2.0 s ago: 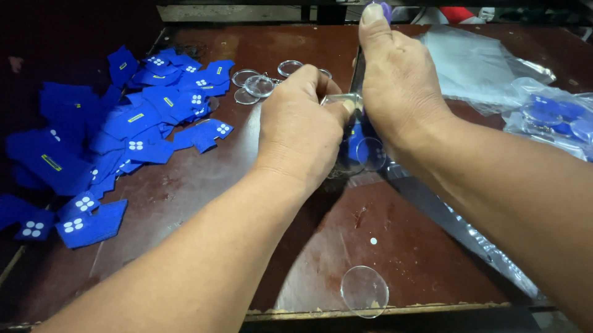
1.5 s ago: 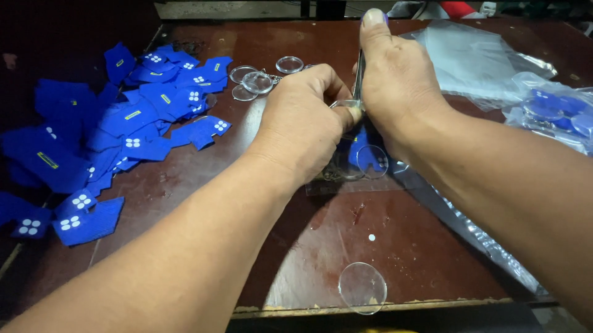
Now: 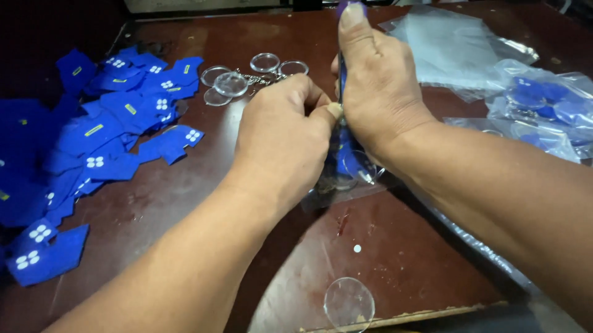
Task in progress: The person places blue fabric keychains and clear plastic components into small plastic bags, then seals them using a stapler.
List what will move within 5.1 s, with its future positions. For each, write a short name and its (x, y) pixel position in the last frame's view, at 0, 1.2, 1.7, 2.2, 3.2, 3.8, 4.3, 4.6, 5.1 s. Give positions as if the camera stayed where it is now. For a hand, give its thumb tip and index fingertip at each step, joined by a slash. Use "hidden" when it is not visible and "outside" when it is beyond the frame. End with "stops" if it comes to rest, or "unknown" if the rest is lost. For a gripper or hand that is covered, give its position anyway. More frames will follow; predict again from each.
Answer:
purple and metal stapler: (341, 70) (349, 77) (353, 77) (352, 78) (351, 80) (355, 79) (354, 77) (357, 81) (363, 81)
clear plastic bag with blue keychain parts: (347, 162) (354, 173) (355, 169) stops
right hand: (352, 5)/(338, 71) (356, 15)/(343, 78) (375, 9)/(345, 73) (373, 13)/(343, 77) (357, 22)/(339, 74) (372, 14)/(342, 73) (372, 12)/(341, 74) (366, 18)/(345, 66) (379, 22)/(342, 66)

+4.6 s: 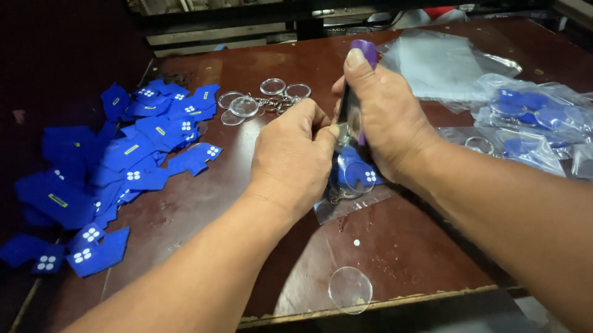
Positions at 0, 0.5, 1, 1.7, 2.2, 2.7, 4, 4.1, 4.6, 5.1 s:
purple and metal stapler: (350, 100) (356, 99) (355, 99) (346, 99) (337, 89) (341, 88) (348, 93) (357, 88) (387, 89) (393, 89)
clear plastic bag with blue keychain parts: (352, 174) (354, 174) (354, 174) (353, 172) (346, 160) (349, 162) (349, 162) (347, 161) (341, 153) (332, 143)
left hand: (333, 129)/(325, 141) (335, 128)/(326, 143) (334, 129)/(327, 143) (332, 129)/(328, 140) (334, 115)/(323, 126) (335, 118)/(327, 131) (331, 119)/(322, 129) (326, 117)/(321, 129) (317, 111)/(315, 125) (302, 106)/(302, 117)
right hand: (353, 50)/(340, 88) (366, 52)/(337, 88) (373, 48)/(343, 85) (352, 49)/(331, 86) (344, 30)/(325, 78) (350, 30)/(332, 77) (348, 39)/(335, 78) (355, 30)/(345, 70) (380, 65)/(372, 74) (392, 71)/(400, 68)

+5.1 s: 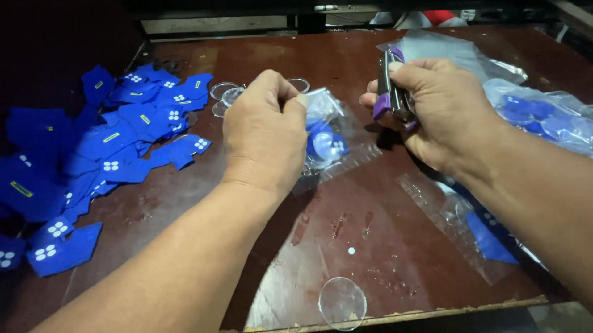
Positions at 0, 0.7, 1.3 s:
purple and metal stapler: (394, 88) (417, 64) (376, 84)
clear plastic bag with blue keychain parts: (326, 142) (328, 150) (315, 158)
left hand: (296, 100)/(296, 112) (299, 112)/(308, 114) (293, 121)/(297, 123)
right hand: (393, 69)/(402, 66) (381, 73)/(386, 69) (355, 66)/(369, 93)

